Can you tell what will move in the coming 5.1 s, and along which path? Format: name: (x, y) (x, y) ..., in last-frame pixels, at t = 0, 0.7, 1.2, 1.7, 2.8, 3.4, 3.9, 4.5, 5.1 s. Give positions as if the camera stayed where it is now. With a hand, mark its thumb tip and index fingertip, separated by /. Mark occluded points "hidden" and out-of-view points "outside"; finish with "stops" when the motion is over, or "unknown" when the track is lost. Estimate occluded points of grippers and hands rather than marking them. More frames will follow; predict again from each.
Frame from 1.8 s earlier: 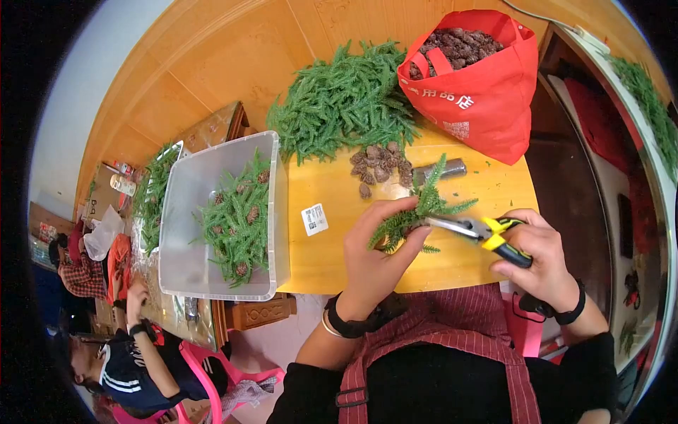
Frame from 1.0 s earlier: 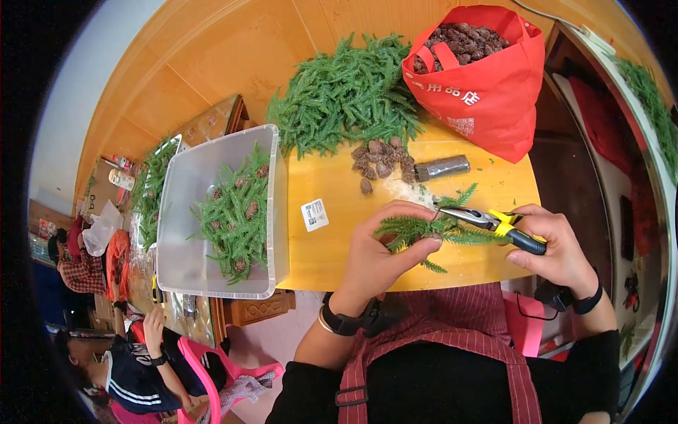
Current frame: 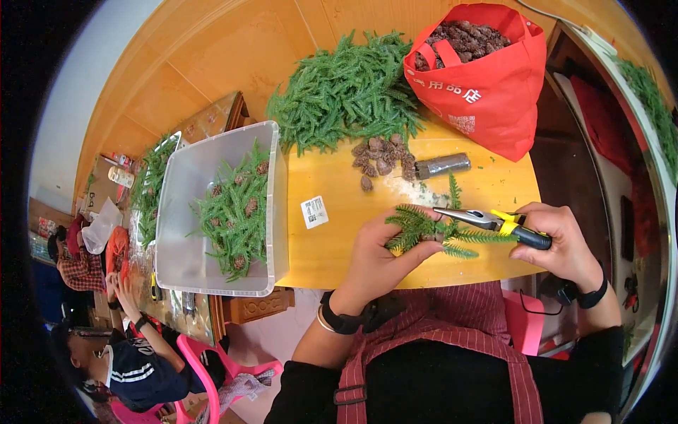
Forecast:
yellow and black pliers: (501, 224) (499, 222) (500, 227) (500, 227) (498, 255) (490, 222) stops
left hand: (434, 249)/(431, 220) (426, 235)/(429, 224) (427, 236)/(427, 232) (426, 236)/(425, 232) (426, 249)/(432, 231) (417, 232)/(416, 211) (416, 227)/(419, 210) (423, 231)/(426, 217) (422, 227)/(426, 215)
right hand: (511, 258)/(536, 242) (517, 264)/(545, 235) (518, 271)/(537, 248) (516, 270)/(544, 244) (532, 268)/(518, 293) (502, 264)/(515, 236) (500, 263)/(517, 238) (499, 268)/(516, 242) (496, 270)/(514, 241)

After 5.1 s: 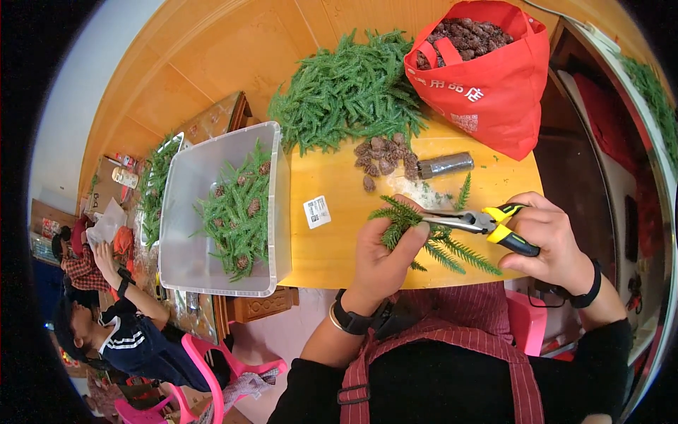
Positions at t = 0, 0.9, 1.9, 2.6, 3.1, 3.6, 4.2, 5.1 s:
yellow and black pliers: (488, 224) (490, 220) (510, 202) (513, 191) (521, 196) stops
green sprig ring with pine cone: (428, 228) (428, 226) (424, 225) (419, 213) (440, 223) (434, 236) (341, 232) hidden
left hand: (422, 229)/(427, 216) (422, 230)/(420, 216) (417, 228)/(419, 206) (417, 227)/(399, 185) (436, 241)/(421, 205) (437, 261)/(417, 223) (342, 252)/(314, 203) (368, 131)/(367, 111)
right hand: (497, 272)/(516, 243) (502, 263)/(509, 234) (527, 241)/(515, 235) (521, 223)/(527, 207) (487, 237)/(481, 221) (452, 249)/(455, 230) (457, 260)/(457, 231) (484, 260)/(483, 249)

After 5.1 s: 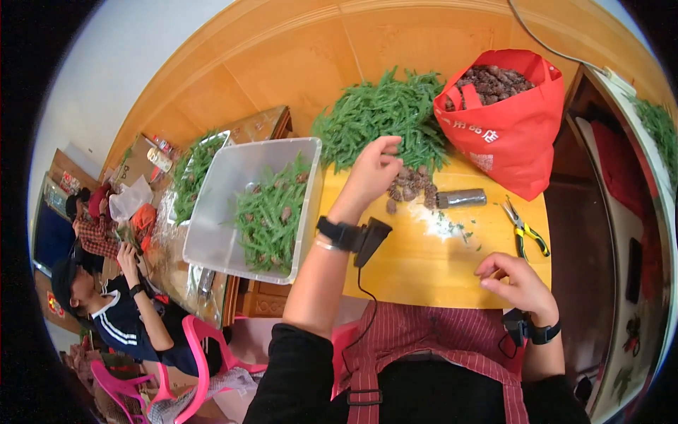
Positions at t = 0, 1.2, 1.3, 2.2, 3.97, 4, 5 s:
green pine sprig: hidden (435, 196) (445, 211) (450, 224) (445, 240) (444, 239) (454, 238)
left hand: (401, 159)/(402, 142) (415, 195)/(423, 197) (428, 214)/(438, 214) (441, 217)/(445, 205) (447, 275)/(444, 212) (447, 273)/(443, 211) (446, 233)/(450, 215)
right hand: (485, 282)/(486, 273) (485, 217)/(479, 196) (477, 213)/(472, 188) (470, 225)/(467, 215) (478, 229)/(467, 221) (479, 227)/(467, 221) (472, 242)/(474, 220)

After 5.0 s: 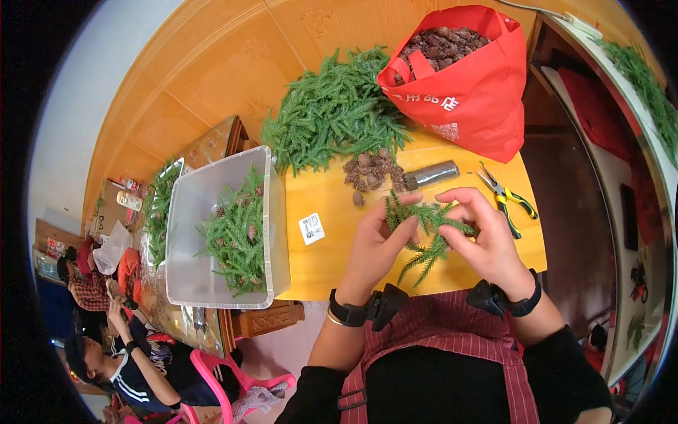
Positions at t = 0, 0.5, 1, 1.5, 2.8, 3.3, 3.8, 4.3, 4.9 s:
green pine sprig: (426, 227) (431, 228) (428, 231) (431, 250) (436, 244) (437, 245) (438, 253) (412, 237) (426, 245)
left hand: (416, 223)/(417, 200) (406, 214)/(417, 219) (404, 215)/(409, 202) (407, 241)/(431, 234) (418, 230)/(414, 222) (426, 232)/(421, 226) (441, 261)/(438, 253) (392, 212)/(390, 205) (418, 231)/(414, 220)
right hand: (447, 228)/(444, 203) (454, 229)/(447, 203) (451, 235)/(447, 203) (458, 239)/(452, 214) (449, 229)/(440, 213) (445, 238)/(433, 226) (442, 247)/(438, 242) (511, 196)/(475, 189) (453, 236)/(439, 213)

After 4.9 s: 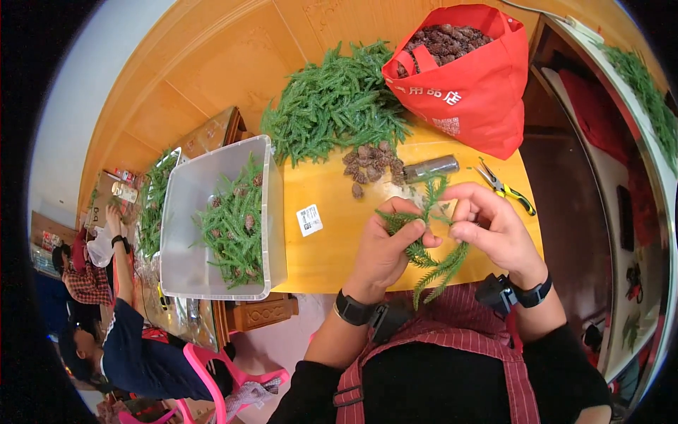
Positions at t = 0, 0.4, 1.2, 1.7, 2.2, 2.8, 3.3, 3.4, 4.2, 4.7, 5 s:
green pine sprig: (428, 235) (429, 237) (434, 235) (430, 239) (433, 241) (437, 244) (441, 250) (439, 248) (431, 238) stops
left hand: (420, 222)/(416, 210) (426, 229)/(420, 216) (427, 222)/(426, 219) (421, 211)/(420, 208) (430, 228)/(429, 222) (435, 234)/(434, 226) (433, 234)/(433, 230) (437, 235)/(434, 226) (428, 225)/(427, 220) stops
right hand: (456, 226)/(441, 204) (445, 230)/(442, 214) (445, 226)/(444, 211) (455, 227)/(439, 222) (457, 235)/(446, 230) (454, 250)/(448, 234) (458, 252)/(452, 237) (457, 251)/(452, 238) (449, 232)/(454, 221) (453, 245)/(452, 238) (444, 245)/(450, 233)

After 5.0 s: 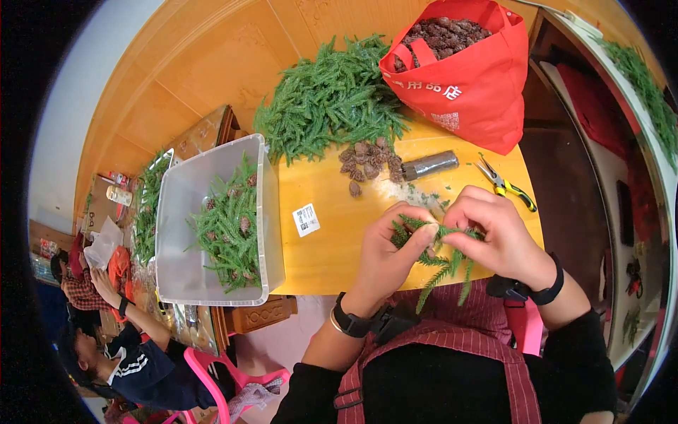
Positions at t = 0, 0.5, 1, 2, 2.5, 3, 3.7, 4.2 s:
green pine sprig: (434, 244) (431, 232) (434, 233) (446, 246) (442, 240) (444, 235) (445, 242) (446, 231)
left hand: (431, 228)/(431, 223) (426, 219)/(425, 210) (428, 234)/(427, 226) (439, 238)/(439, 233) (432, 229)/(431, 224) (433, 229)/(433, 225) (435, 235)/(430, 228) (437, 235)/(439, 223)
right hand: (447, 246)/(453, 233) (447, 212)/(459, 210) (454, 234)/(446, 217) (466, 247)/(458, 241) (455, 243)/(465, 231) (459, 236)/(459, 228) (462, 236)/(460, 225) (460, 234)/(465, 215)

